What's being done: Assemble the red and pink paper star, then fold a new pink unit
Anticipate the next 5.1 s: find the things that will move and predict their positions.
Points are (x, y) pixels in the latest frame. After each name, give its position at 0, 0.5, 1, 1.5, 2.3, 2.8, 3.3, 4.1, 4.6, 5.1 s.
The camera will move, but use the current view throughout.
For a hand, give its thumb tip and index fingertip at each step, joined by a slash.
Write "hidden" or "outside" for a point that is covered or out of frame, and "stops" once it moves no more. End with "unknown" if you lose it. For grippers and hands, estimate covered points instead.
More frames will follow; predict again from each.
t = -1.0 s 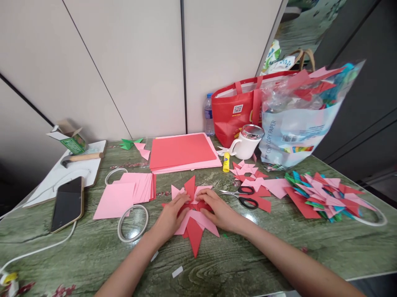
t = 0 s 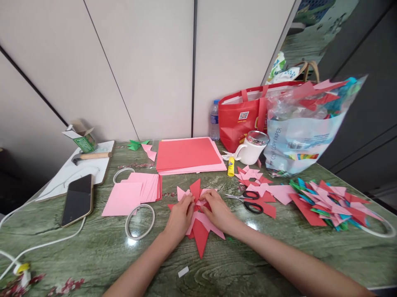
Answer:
left hand: (193, 204)/(199, 203) (195, 206)/(201, 205) (197, 206)/(201, 203) (196, 206)/(201, 202) (196, 206)/(200, 202) (195, 206)/(200, 203) (195, 205)/(199, 204) (198, 215)/(201, 211) (196, 217)/(195, 194) (194, 217)/(194, 189)
right hand: (204, 207)/(200, 204) (208, 209)/(199, 209) (206, 212)/(204, 212) (203, 211)/(203, 211) (201, 209)/(199, 212) (203, 208)/(201, 212) (202, 212)/(197, 211) (207, 218)/(196, 212) (206, 223)/(196, 214) (204, 223)/(195, 213)

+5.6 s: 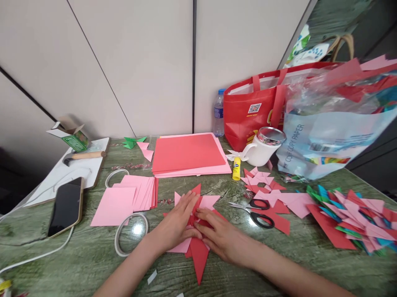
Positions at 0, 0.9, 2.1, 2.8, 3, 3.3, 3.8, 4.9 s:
left hand: (200, 235)/(200, 196) (200, 235)/(197, 193) (197, 257)/(200, 243) (197, 276)/(201, 243) (200, 273)/(202, 246) (201, 270)/(205, 238) (204, 268)/(206, 240) (189, 241)/(198, 233)
right hand: (203, 240)/(193, 229) (203, 238)/(194, 221) (202, 240)/(191, 224) (200, 247)/(191, 223) (200, 247)/(191, 223) (205, 236)/(192, 226) (206, 239)/(192, 223) (202, 240)/(192, 217)

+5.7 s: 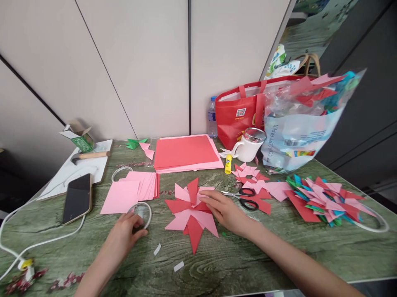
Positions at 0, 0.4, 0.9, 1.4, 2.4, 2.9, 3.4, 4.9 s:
white double-sided tape roll: (139, 217) (138, 196) (202, 195) (202, 200) (193, 194) (191, 194) (182, 184) (132, 227)
white tape strip: hidden hidden hidden hidden hidden hidden (200, 196) (195, 187)
left hand: (144, 229)/(141, 230) (150, 210)/(145, 208) (190, 200)/(193, 204) (195, 206)/(196, 210) (196, 213)/(204, 204) (195, 212)/(203, 203) (184, 200)/(191, 194) (179, 224)/(191, 213)
right hand: (210, 204)/(198, 199) (212, 195)/(203, 189) (209, 190)/(203, 194) (212, 194)/(205, 183) (209, 202)/(205, 202) (209, 202)/(208, 204) (220, 198)/(222, 198) (210, 188)/(210, 185)

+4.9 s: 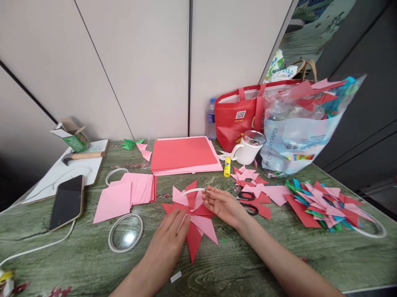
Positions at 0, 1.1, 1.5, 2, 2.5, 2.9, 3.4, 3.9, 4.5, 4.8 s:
white double-sided tape roll: (126, 233) (126, 233) (126, 233) (126, 233) (126, 233) (126, 233) (126, 233) (126, 233) (149, 220) (173, 229)
white tape strip: (194, 191) (190, 180) (193, 184) (188, 198) (193, 199) (191, 201) (191, 204) stops
left hand: (176, 231)/(189, 219) (194, 225)/(196, 211) (195, 224)/(198, 213) (194, 224)/(195, 213) (189, 221)/(196, 211) (190, 223)/(195, 212) (190, 223)/(196, 213) (174, 221)/(174, 212) (157, 240)/(156, 239) (186, 251)/(187, 248)
right hand: (209, 192)/(209, 188) (200, 211)/(190, 190) (204, 198)/(199, 184) (205, 196)/(202, 197) (202, 198)/(202, 200) (201, 206)/(194, 207) (205, 208)/(201, 210) (201, 217)/(201, 206) (194, 227)/(186, 215) (196, 245)/(187, 242)

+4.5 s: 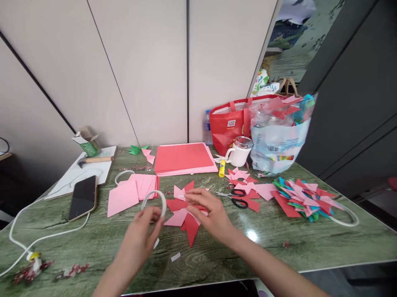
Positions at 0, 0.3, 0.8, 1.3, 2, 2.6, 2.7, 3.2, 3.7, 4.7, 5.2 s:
white double-sided tape roll: (154, 207) (173, 210) (178, 211) (176, 213) (167, 215) (154, 213) (134, 212) (138, 223) stops
white tape strip: hidden hidden hidden hidden (198, 225) (182, 223) (213, 202) (207, 217) (195, 210) stops
left hand: (161, 219)/(160, 220) (183, 224)/(184, 223) (184, 229)/(193, 215) (183, 235)/(192, 219) (171, 235)/(179, 223) (148, 222)/(153, 214) (141, 221)/(146, 215) (185, 220)/(194, 206) (190, 224)/(196, 204) (191, 224)/(200, 219) (190, 224)/(199, 219)
right hand: (189, 207)/(183, 199) (190, 216)/(183, 213) (192, 218)/(189, 216) (190, 223)/(191, 224) (218, 216)/(219, 223) (217, 219)/(217, 228) (225, 208)/(226, 216) (215, 212)/(216, 211) (197, 200)/(199, 198) (199, 200)/(199, 198) (199, 203)/(200, 197)

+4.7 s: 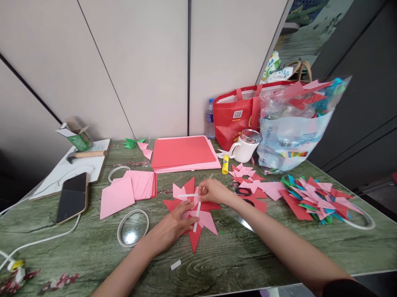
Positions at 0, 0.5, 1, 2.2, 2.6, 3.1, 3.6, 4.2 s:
white double-sided tape roll: (133, 228) (133, 228) (133, 228) (142, 219) (169, 218) (175, 208) (162, 204) (149, 197)
white tape strip: (197, 216) (197, 215) (198, 217) hidden hidden (209, 246) stops
white tape strip: hidden hidden hidden hidden hidden hidden (191, 194) (189, 207)
left hand: (192, 228)/(202, 222) (191, 228)/(201, 222) (192, 229)/(201, 222) (150, 230)/(146, 236) (178, 234)/(181, 224) (182, 225)/(185, 213) (159, 212)/(163, 213) (145, 210)/(152, 199)
right hand: (201, 201)/(200, 198) (201, 203)/(202, 197) (203, 197)/(203, 196) (175, 220)/(168, 209) (181, 224)/(177, 219) (187, 213)/(190, 215) (216, 187)/(216, 194) (215, 204)/(209, 213)

